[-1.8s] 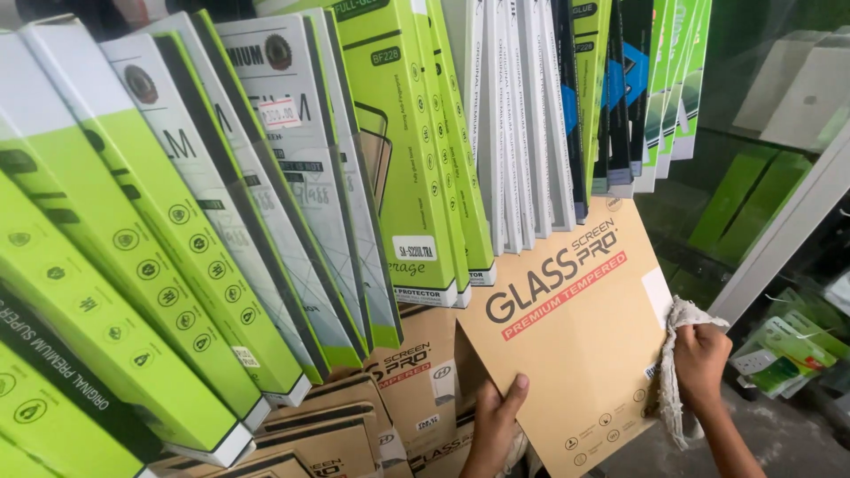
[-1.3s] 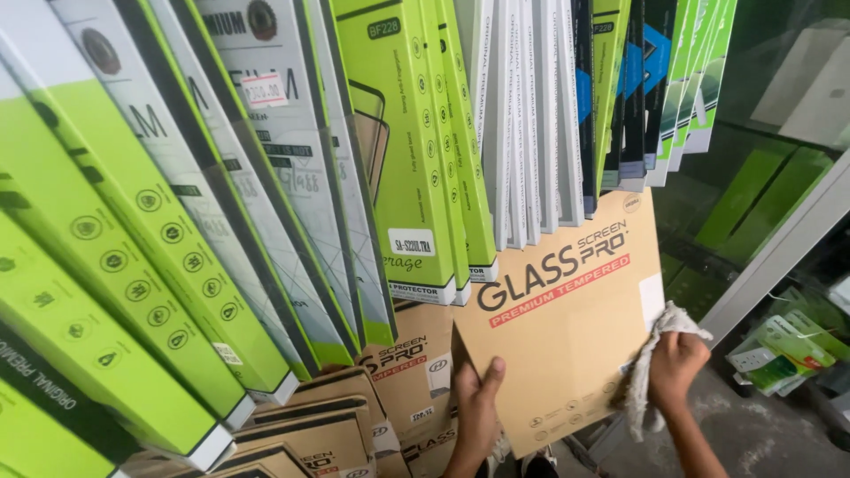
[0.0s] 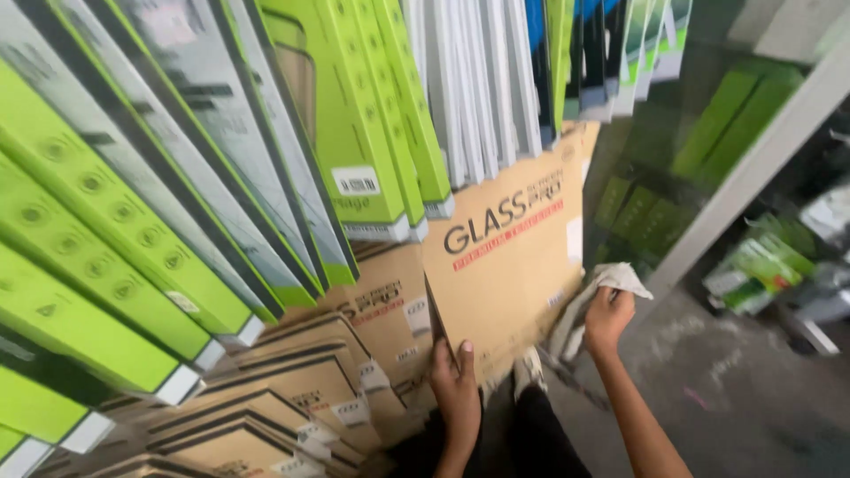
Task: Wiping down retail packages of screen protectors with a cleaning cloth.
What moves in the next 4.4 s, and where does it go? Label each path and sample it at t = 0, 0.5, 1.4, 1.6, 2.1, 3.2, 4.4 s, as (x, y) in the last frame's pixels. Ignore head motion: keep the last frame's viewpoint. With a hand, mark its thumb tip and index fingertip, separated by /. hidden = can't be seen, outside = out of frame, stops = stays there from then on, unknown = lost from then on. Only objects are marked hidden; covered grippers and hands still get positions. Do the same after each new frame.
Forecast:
white cleaning cloth: (594, 299) outside outside outside outside (728, 398) (565, 441)
tan Glass Screen Pro package: hidden outside outside outside outside (611, 376) (575, 385)
left hand: (465, 345)/(464, 344) outside/(626, 461) outside outside outside (533, 377)/(512, 359) (532, 437)/(529, 422)
right hand: (606, 279)/(607, 276) outside outside outside outside (705, 414)/(718, 365) outside/(577, 451)

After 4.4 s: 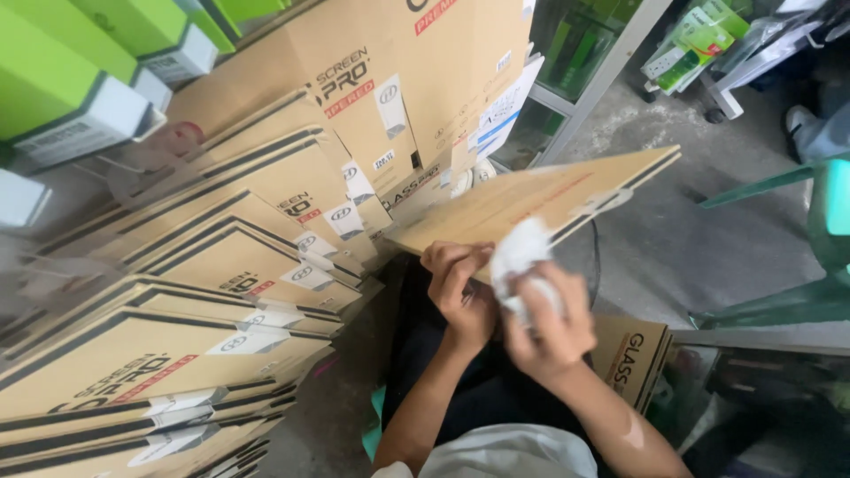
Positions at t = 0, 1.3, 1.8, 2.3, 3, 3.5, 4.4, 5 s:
white cleaning cloth: (522, 263) (568, 235) (622, 199) (578, 222) (639, 193) (588, 206) (631, 196) (551, 244)
tan Glass Screen Pro package: (538, 206) (553, 221) (562, 227) (547, 218) (538, 237) (539, 211) (523, 243) (586, 261)
left hand: (488, 264)/(486, 251) (489, 268)/(469, 266) (489, 273)/(468, 270) (481, 271)/(461, 268) (467, 278)/(445, 275) (471, 269)/(448, 262) (439, 275)/(417, 264) (519, 257)/(508, 248)
right hand: (530, 294)/(535, 271) (557, 254)/(570, 229) (602, 237)/(615, 212) (575, 243)/(578, 213) (625, 209)/(635, 184) (552, 238)/(567, 215) (653, 185)/(634, 176) (542, 263)/(549, 247)

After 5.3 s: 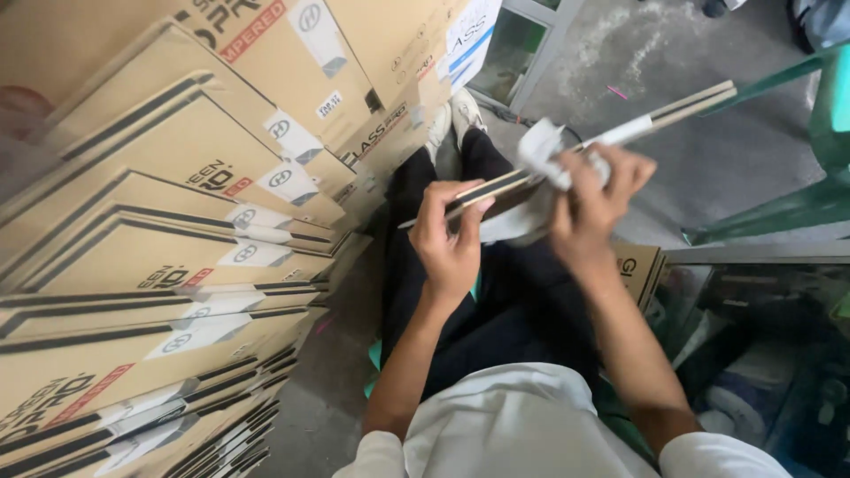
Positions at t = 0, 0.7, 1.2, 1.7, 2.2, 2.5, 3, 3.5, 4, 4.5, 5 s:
white cleaning cloth: (547, 162) (529, 145) (657, 125) (641, 116) (533, 163) (680, 115) (565, 135) (697, 1) outside (680, 23) (630, 53)
tan Glass Screen Pro package: (578, 157) (562, 137) (538, 156) (509, 126) (517, 131) (513, 132) (603, 125) (547, 108) (562, 130) (577, 130) (547, 158)
left hand: (485, 194)/(474, 189) (495, 184)/(484, 181) (432, 228)/(416, 224) (388, 226)/(362, 223) (380, 221)/(349, 217) (388, 199)/(365, 191) (458, 157)/(457, 154) (431, 158)/(426, 148) (495, 168)/(483, 166) (490, 235)/(478, 223) (462, 232)/(455, 223)
right hand: (563, 186)/(565, 158) (542, 183)/(535, 157) (621, 140)/(618, 118) (667, 109)/(656, 97) (577, 162)/(565, 155) (729, 102)/(713, 92) (532, 152)/(550, 111) (580, 77)/(644, 51) (663, 17)/outside (672, 32)/(663, 12) (595, 99)/(636, 57)

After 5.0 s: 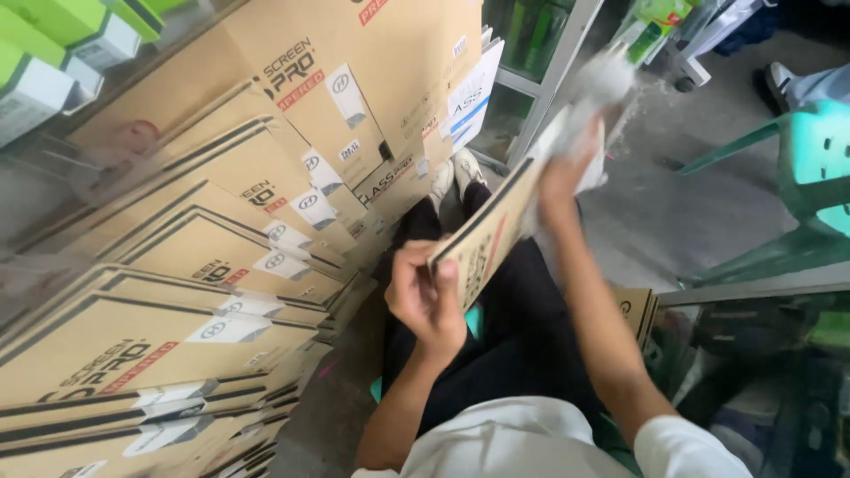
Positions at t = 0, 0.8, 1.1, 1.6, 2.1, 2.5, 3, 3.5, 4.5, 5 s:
white cleaning cloth: (587, 113) (576, 160) (507, 259) (532, 248) (642, 175) (489, 265) (666, 148) (689, 123) (529, 115) (531, 110)
tan Glass Screen Pro package: (521, 199) (521, 162) (490, 118) (537, 101) (532, 135) (487, 108) (480, 169) (508, 190) (518, 192) (507, 178)
left hand: (447, 260)/(440, 253) (414, 251)/(413, 246) (348, 195)/(362, 199) (473, 246)/(463, 231) (454, 284)/(448, 273) (450, 252)/(443, 242) (405, 318)/(398, 308) (406, 312)/(401, 301) (402, 266)/(418, 262) (411, 259)/(412, 252)
right hand: (561, 150)/(593, 116) (576, 133)/(565, 124) (525, 212)/(506, 194) (541, 219)/(539, 190) (650, 156)/(641, 128) (488, 239)/(482, 208) (663, 142)/(678, 111) (670, 117)/(677, 101) (484, 148)/(491, 110) (524, 84)/(537, 33)

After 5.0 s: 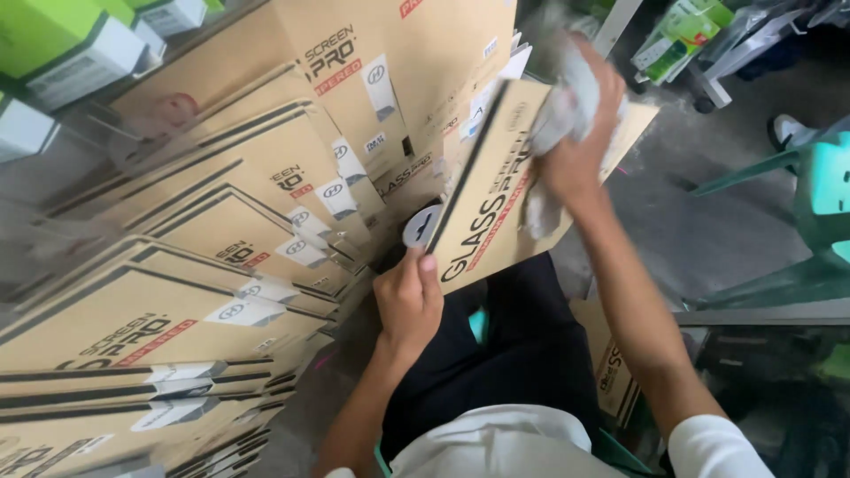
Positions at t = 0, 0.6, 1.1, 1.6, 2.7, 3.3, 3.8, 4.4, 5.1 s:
white cleaning cloth: (560, 119) (619, 132) (577, 126) (482, 206) (501, 245) (516, 228) (578, 194) (526, 237) (480, 286)
tan Glass Screen Pro package: (531, 183) (531, 197) (510, 204) (536, 182) (461, 186) (452, 164) (496, 191) (494, 229) (488, 215)
left hand: (429, 256)/(430, 249) (452, 305)/(456, 292) (443, 267)/(453, 274) (448, 296)/(468, 277) (430, 250)/(428, 253) (415, 259)/(416, 254) (436, 268)/(432, 278) (415, 137)/(440, 139) (439, 145)/(463, 152)
right hand: (556, 93)/(573, 45) (625, 126)/(641, 113) (560, 126)/(581, 89) (448, 257)/(434, 230) (488, 256)/(490, 215) (498, 232)/(490, 206) (590, 146)/(565, 145) (526, 252)/(532, 219) (482, 321)/(495, 251)

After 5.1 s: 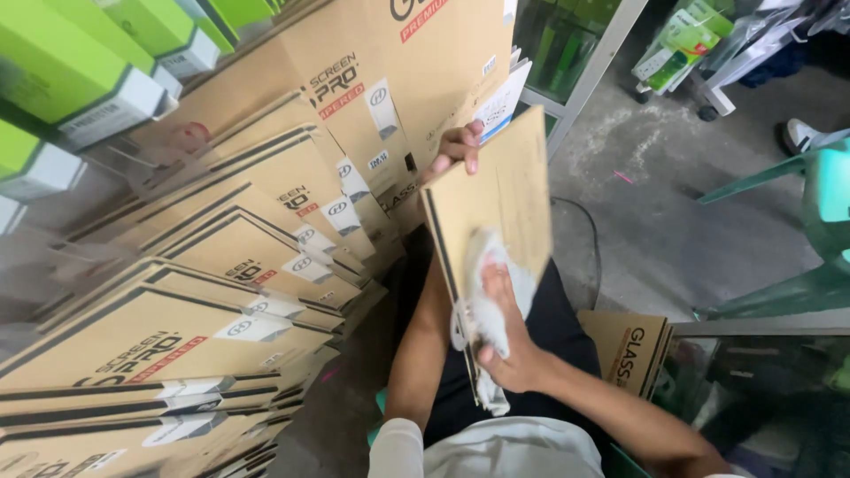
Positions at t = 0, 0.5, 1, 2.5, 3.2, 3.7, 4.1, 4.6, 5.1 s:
white cleaning cloth: (489, 303) (504, 295) (572, 206) (304, 372) (365, 327) (498, 257) (590, 176) (611, 198) (478, 264)
tan Glass Screen Pro package: (494, 232) (493, 222) (480, 280) (386, 280) (452, 243) (555, 236) (506, 277) (509, 294) (563, 236)
left hand: (443, 166)/(467, 172) (469, 225)/(468, 220) (391, 240)/(412, 249) (249, 402)/(259, 370) (307, 317)/(337, 292) (399, 236)/(447, 218) (373, 250)/(422, 232) (395, 261)/(437, 250) (482, 307)/(479, 289)
right hand: (491, 339)/(502, 267) (503, 268)/(493, 256) (573, 157)/(553, 184) (299, 413)/(251, 377) (358, 350)/(329, 344) (483, 266)/(493, 224) (573, 149)/(577, 131) (618, 172)/(613, 170) (455, 306)/(452, 278)

